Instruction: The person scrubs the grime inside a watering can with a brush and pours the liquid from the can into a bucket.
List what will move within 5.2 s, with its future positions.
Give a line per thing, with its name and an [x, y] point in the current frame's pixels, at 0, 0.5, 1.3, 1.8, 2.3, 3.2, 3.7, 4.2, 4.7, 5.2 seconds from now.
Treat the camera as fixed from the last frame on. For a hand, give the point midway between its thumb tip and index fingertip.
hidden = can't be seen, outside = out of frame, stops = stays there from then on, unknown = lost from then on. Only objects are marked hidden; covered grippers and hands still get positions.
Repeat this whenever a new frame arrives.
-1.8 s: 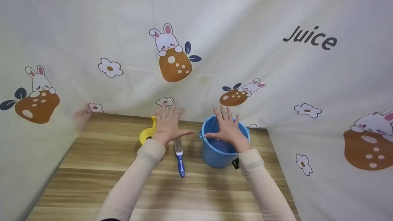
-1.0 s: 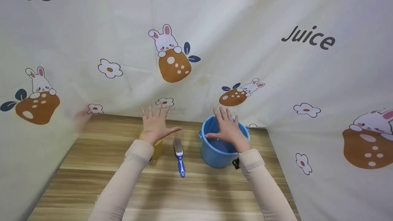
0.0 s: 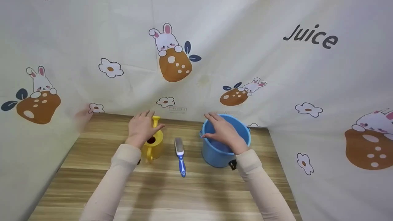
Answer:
left hand: [157, 120] [152, 123] [146, 128] [142, 131] [137, 137] [140, 150] [144, 153] [148, 154] [151, 157] [152, 157]
right hand: [201, 127] [196, 129] [190, 138] [187, 142] [186, 147] [185, 156] [185, 160] [184, 162] [185, 164] [184, 166]

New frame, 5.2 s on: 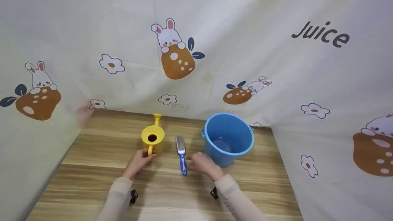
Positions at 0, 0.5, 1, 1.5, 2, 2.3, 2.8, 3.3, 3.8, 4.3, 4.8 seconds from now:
yellow watering can: [154, 140] [153, 140] [153, 139] [153, 139] [153, 140] [153, 141] [155, 141] [160, 141] [161, 140] stops
blue-handled brush: [182, 155] [182, 155] [182, 155] [183, 155] [185, 153] [188, 148] [190, 139] [182, 141] [182, 142] [180, 136] [176, 135]
left hand: [153, 156] [153, 156] [155, 155] [155, 155] [155, 156] [155, 156] [158, 152] [163, 153] [163, 155] stops
right hand: [185, 165] [183, 168] [181, 168] [182, 168] [184, 164] [187, 156] [192, 149] [190, 148] [191, 141] [184, 131] [178, 130]

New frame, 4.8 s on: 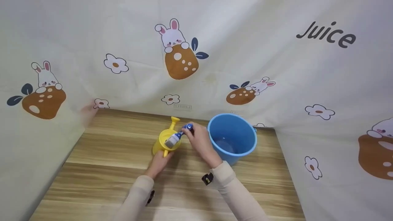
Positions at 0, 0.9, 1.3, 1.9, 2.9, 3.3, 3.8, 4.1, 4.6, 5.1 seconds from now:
blue-handled brush: [179, 135] [176, 137] [176, 138] [176, 139] [181, 142] stops
left hand: [168, 157] [169, 158] [170, 158] [170, 158] [175, 159] stops
right hand: [180, 130] [176, 134] [175, 135] [175, 137] [176, 143] [179, 139] [179, 139] [179, 140] [177, 143] [177, 143]

